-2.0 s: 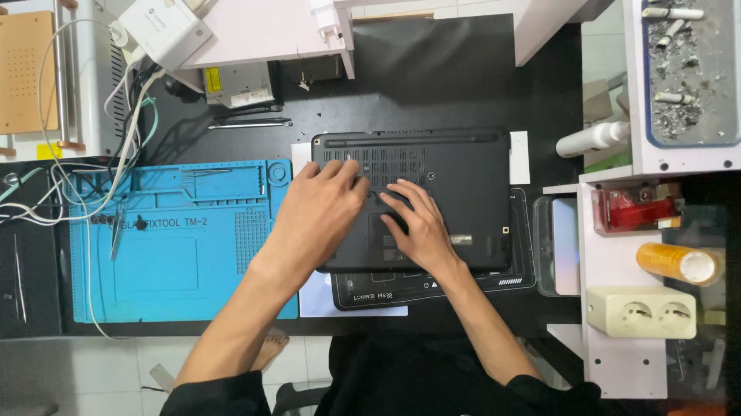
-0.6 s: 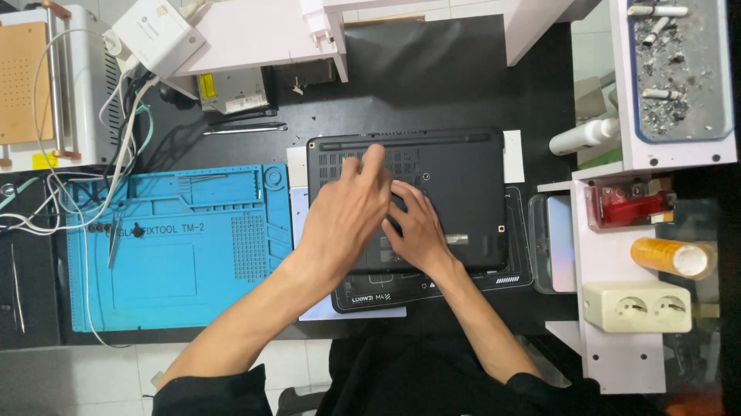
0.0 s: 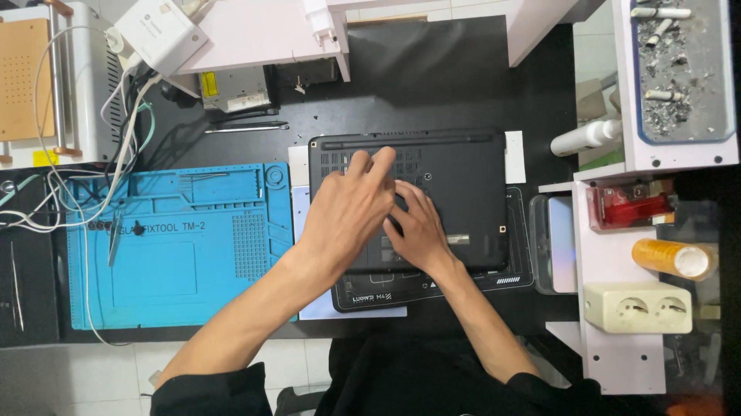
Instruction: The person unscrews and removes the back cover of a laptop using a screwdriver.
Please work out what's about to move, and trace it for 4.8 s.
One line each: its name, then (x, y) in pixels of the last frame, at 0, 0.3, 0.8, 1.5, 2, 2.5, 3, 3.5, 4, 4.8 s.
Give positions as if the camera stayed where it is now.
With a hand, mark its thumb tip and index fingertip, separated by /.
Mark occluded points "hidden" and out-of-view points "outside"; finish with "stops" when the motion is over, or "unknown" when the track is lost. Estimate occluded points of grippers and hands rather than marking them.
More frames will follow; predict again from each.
left hand: (367, 201)/(366, 192) (362, 195)/(359, 188) (364, 197)/(362, 190) (367, 193)/(360, 185) (367, 194)/(361, 187) (369, 195)/(362, 190) (366, 196)/(364, 189) (362, 196)/(367, 173) (369, 189)/(371, 177) (361, 188)/(359, 185)

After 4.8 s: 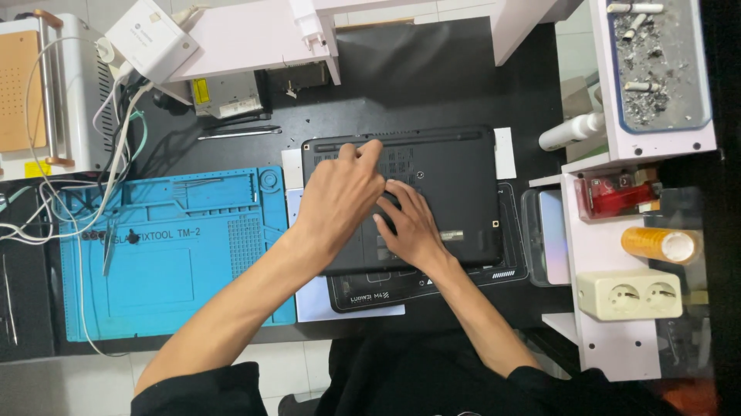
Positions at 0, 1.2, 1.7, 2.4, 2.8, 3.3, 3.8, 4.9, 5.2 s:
black-handled screwdriver: (359, 151) (361, 150) (358, 151) (361, 150) (366, 152) (348, 150) hidden (217, 238) (216, 248)
left hand: (354, 188)/(351, 185) (359, 186)/(353, 183) (358, 187)/(354, 178) (356, 182)/(356, 168) (361, 186)/(362, 173) (355, 184)/(356, 171) (333, 184)/(332, 174) (203, 251)/(204, 254) (204, 260)/(207, 264)
right hand: (377, 219)/(378, 199) (379, 220)/(379, 200) (379, 219)/(377, 197) (379, 219)/(379, 199) (379, 216)/(378, 193) (370, 203)/(373, 188) (369, 196)/(367, 188) (292, 183)/(285, 180) (287, 180)/(280, 178)

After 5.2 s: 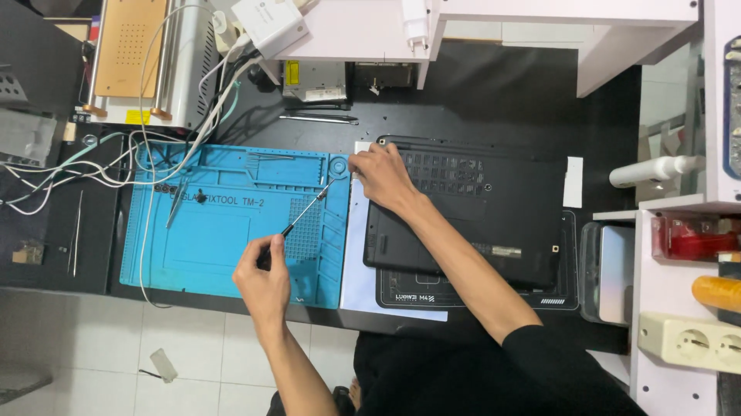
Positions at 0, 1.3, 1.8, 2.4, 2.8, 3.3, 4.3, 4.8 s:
black-handled screwdriver: (289, 228) (337, 153) (349, 133) (349, 137) (338, 158) (357, 178) (370, 187) (361, 200)
left hand: (278, 236)/(278, 241) (331, 158)/(328, 158) (342, 136)/(339, 137) (340, 143)/(337, 142) (324, 167)/(321, 168) (342, 178)/(340, 185) (356, 187)/(352, 198) (349, 195)/(343, 197)
right hand: (361, 176)/(355, 173) (436, 168)/(442, 145) (436, 169)/(444, 145) (436, 168)/(444, 144) (435, 170)/(442, 146) (442, 170)/(447, 143) (462, 177)/(461, 162) (425, 200)/(419, 187)

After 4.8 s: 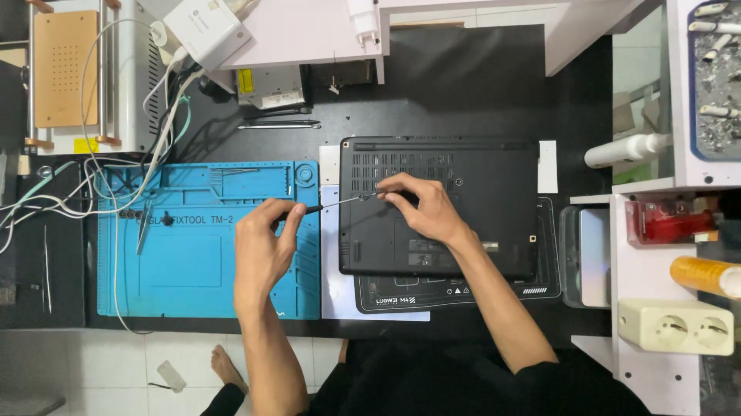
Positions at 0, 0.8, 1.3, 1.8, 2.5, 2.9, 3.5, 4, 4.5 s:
black-handled screwdriver: (316, 208) (320, 207) (328, 203) (341, 203) (310, 137) (318, 135) (329, 129) (334, 122) (336, 118)
left hand: (302, 205)/(297, 208) (307, 204)/(300, 206) (314, 203)/(310, 201) (333, 203)/(326, 201) (311, 137)/(297, 145) (321, 135)/(309, 140) (335, 133)/(315, 120) (320, 124)/(327, 116) (347, 130)/(326, 113)

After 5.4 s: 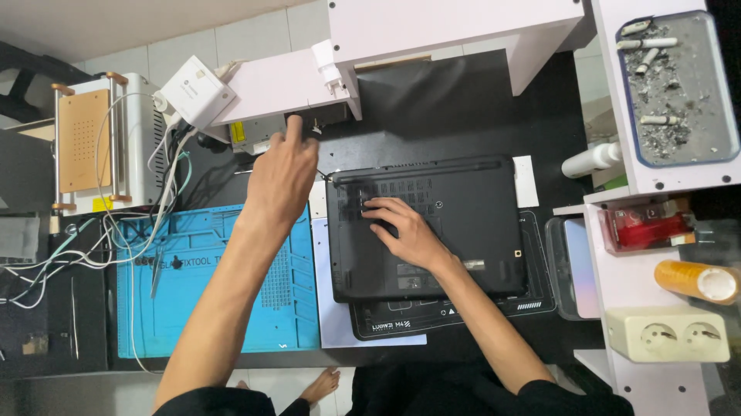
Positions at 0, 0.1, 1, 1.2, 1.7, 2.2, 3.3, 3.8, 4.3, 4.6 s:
black-handled screwdriver: (309, 163) (308, 166) (308, 162) (311, 163) (315, 162) (313, 164) (270, 194) (323, 223) (321, 231) (313, 245)
left hand: (298, 165)/(300, 155) (297, 163)/(294, 164) (317, 170)/(300, 157) (305, 166)/(310, 157) (312, 163)/(315, 157) (305, 161)/(301, 166) (263, 202)/(264, 209) (316, 239)/(324, 244) (316, 247)/(327, 255) (314, 256)/(329, 263)
right hand: (373, 229)/(366, 217) (373, 229)/(366, 217) (374, 229)/(367, 216) (373, 229)/(366, 217) (374, 229)/(367, 217) (375, 228)/(368, 217) (375, 225)/(368, 214) (405, 182)/(416, 157) (410, 184)/(420, 162) (409, 189)/(418, 170)

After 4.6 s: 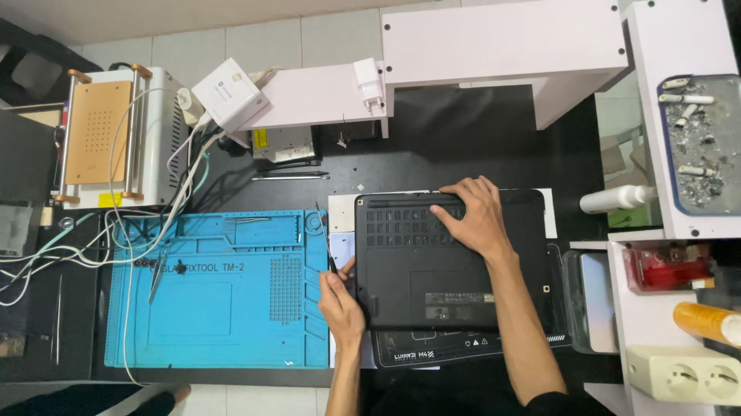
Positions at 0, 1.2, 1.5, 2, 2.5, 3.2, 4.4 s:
black-handled screwdriver: (331, 260) (305, 301) (314, 299) (363, 312) (385, 311) (378, 312) (284, 304)
left hand: (333, 272)/(346, 279) (300, 316)/(297, 313) (310, 313)/(306, 308) (349, 323)/(348, 315) (371, 320)/(371, 312) (367, 318)/(366, 310) (279, 317)/(279, 316)
right hand: (434, 210)/(444, 193) (416, 243)/(415, 209) (419, 286)/(414, 250) (443, 288)/(443, 264) (452, 293)/(451, 285) (450, 293)/(447, 289) (335, 223)/(331, 221)

